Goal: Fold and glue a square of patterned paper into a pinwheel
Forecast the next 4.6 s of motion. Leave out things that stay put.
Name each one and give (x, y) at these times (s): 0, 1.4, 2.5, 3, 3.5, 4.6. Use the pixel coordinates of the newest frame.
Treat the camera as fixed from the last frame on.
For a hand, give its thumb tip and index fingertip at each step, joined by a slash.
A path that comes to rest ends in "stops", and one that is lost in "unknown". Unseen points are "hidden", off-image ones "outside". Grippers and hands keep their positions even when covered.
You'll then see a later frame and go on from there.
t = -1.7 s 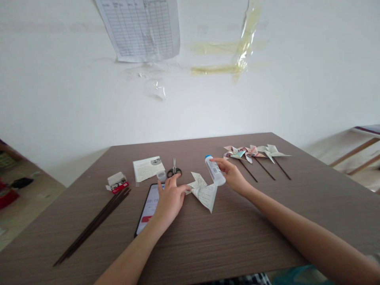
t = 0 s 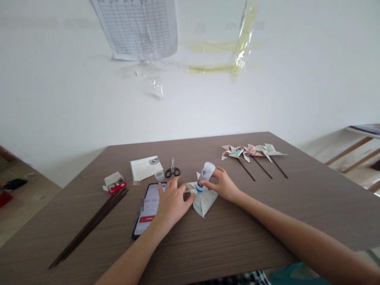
white glue bottle with blue top: (206, 175) (204, 175) (213, 165) (209, 162) (195, 156) (176, 154)
pale printed paper pinwheel without a stick: (201, 197) (201, 191) (200, 189) (197, 187) stops
left hand: (190, 193)/(188, 190) (189, 192)/(188, 189) (188, 188)/(185, 191) (190, 190)/(184, 192) (187, 194)/(183, 189) (184, 194)/(180, 188)
right hand: (198, 183)/(202, 182) (197, 183)/(203, 181) (215, 173)/(207, 160) (211, 167)/(204, 164) (198, 159)/(190, 159) (186, 159)/(175, 155)

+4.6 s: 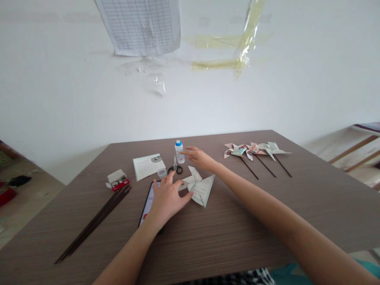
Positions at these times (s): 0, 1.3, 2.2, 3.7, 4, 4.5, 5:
left hand: (188, 192)/(183, 186) (189, 187)/(186, 188) (189, 190)/(188, 185) (192, 190)/(195, 183) (192, 190)/(197, 187) stops
right hand: (189, 157)/(179, 153) (207, 189)/(199, 189) (204, 203)/(205, 198) (203, 186)/(201, 189) (203, 186)/(200, 189) (205, 191)/(202, 189) (205, 191)/(202, 189)

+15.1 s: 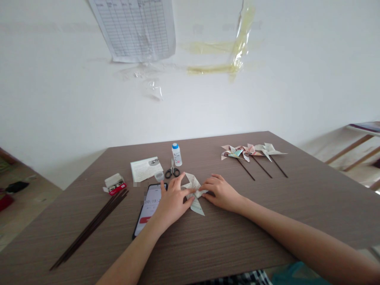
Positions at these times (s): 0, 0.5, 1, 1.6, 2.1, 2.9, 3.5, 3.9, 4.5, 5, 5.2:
left hand: (191, 197)/(196, 193) (191, 197)/(196, 193) (190, 197)/(195, 192) (191, 195)/(195, 197) (191, 194)/(193, 198) (189, 195)/(192, 190) (184, 192)/(186, 184) (180, 190)/(183, 183) (180, 191)/(183, 183) (178, 190)/(181, 181) (171, 188)/(175, 179)
right hand: (203, 193)/(197, 192) (202, 194)/(197, 193) (203, 193)/(198, 192) (202, 194)/(198, 193) (203, 194)/(198, 193) (203, 194)/(198, 192) (204, 190)/(198, 188) (209, 185)/(203, 183) (202, 194)/(195, 190) stops

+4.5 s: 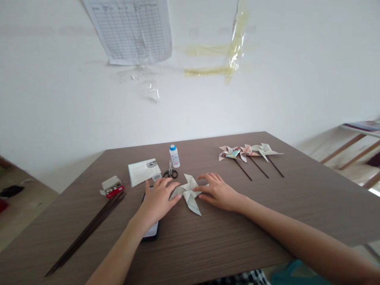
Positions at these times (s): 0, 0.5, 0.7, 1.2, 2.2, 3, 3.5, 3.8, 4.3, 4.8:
left hand: (177, 194)/(180, 186) (175, 192)/(178, 184) (168, 191)/(172, 182) (119, 177)/(118, 178) (115, 180)/(117, 186) (114, 184)/(114, 190) (116, 182)/(117, 189) unknown
right hand: (199, 196)/(192, 192) (196, 197)/(193, 194) (198, 197)/(193, 194) (197, 197)/(191, 193) (199, 197)/(193, 195) (197, 195)/(192, 193) (198, 195)/(193, 194) (199, 192)/(194, 191) (200, 189)/(195, 188) (201, 187)/(197, 185)

